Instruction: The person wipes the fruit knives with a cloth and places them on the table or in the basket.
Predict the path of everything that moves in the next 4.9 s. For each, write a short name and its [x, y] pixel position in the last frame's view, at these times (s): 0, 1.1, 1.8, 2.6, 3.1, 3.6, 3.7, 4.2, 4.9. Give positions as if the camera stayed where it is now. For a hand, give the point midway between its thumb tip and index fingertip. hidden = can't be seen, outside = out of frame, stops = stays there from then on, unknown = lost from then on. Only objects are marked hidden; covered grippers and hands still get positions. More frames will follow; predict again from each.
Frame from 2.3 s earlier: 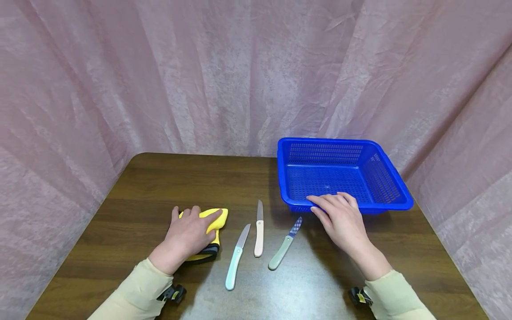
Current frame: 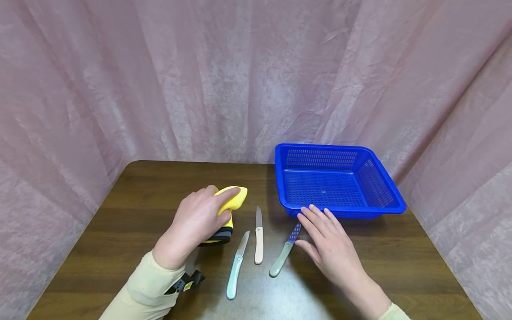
green-handled fruit knife: [286, 249] [287, 245] [288, 247] [292, 243] [292, 243] [293, 243] [294, 243] [294, 243] [295, 234]
right hand: [295, 228] [271, 258] [275, 262] [292, 260] [296, 249] [297, 245] [296, 246] [299, 247] [296, 238]

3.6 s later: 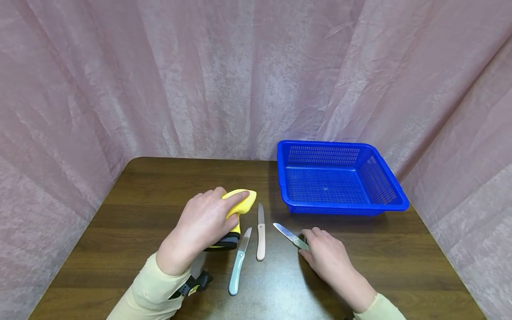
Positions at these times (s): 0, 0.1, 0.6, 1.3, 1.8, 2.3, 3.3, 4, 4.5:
yellow and grey cloth: [231, 219] [232, 219] [231, 218] [236, 210] [240, 203] [239, 202] [250, 209] [251, 211] [246, 208]
green-handled fruit knife: [296, 240] [297, 240] [297, 240] [297, 231] [295, 216] [287, 202] [279, 196] stops
left hand: [237, 204] [236, 204] [236, 204] [241, 196] [245, 189] [242, 188] [256, 196] [257, 198] [251, 195]
right hand: [299, 243] [299, 244] [301, 244] [298, 235] [296, 221] [289, 206] [279, 199] stops

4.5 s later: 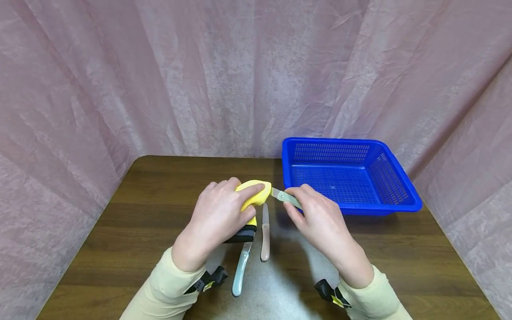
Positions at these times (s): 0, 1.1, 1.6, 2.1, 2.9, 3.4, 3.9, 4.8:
yellow and grey cloth: [248, 209] [236, 203] [235, 201] [248, 207] [252, 210] [249, 208] [242, 204] [232, 201]
left hand: [253, 195] [239, 188] [238, 185] [252, 194] [258, 196] [253, 194] [246, 190] [236, 184]

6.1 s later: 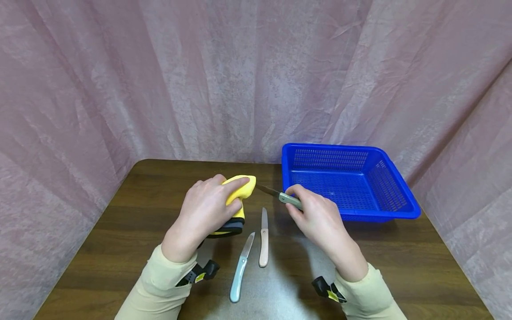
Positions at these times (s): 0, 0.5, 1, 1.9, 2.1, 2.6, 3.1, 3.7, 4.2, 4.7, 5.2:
yellow and grey cloth: [235, 205] [238, 206] [244, 208] [257, 218] [256, 218] [253, 217] [248, 215] [240, 211] [235, 209] [239, 206] [246, 207]
left hand: [239, 189] [243, 191] [249, 195] [265, 207] [264, 207] [261, 205] [254, 202] [247, 197] [241, 194] [243, 192] [252, 193]
right hand: [284, 200] [282, 201] [278, 204] [278, 209] [277, 209] [277, 209] [278, 209] [280, 208] [284, 208] stops

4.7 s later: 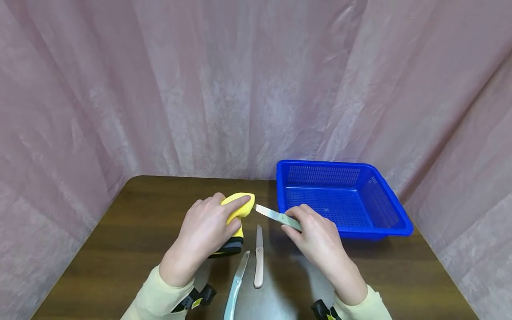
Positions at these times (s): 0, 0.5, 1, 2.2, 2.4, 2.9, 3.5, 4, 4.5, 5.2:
yellow and grey cloth: [234, 222] [241, 223] [252, 230] [245, 227] [243, 225] [237, 222] [234, 221] [231, 222] [220, 227] [207, 241]
green-handled fruit knife: [282, 218] [280, 216] [280, 217] [282, 217] [282, 217] [283, 216] [285, 213] [296, 209] [307, 204] [306, 196]
left hand: [239, 208] [247, 209] [259, 218] [251, 213] [248, 211] [243, 208] [239, 206] [237, 206] [227, 211] [215, 222]
right hand: [281, 223] [279, 221] [279, 222] [281, 221] [281, 220] [283, 220] [284, 218] [296, 214] [307, 211] [307, 205]

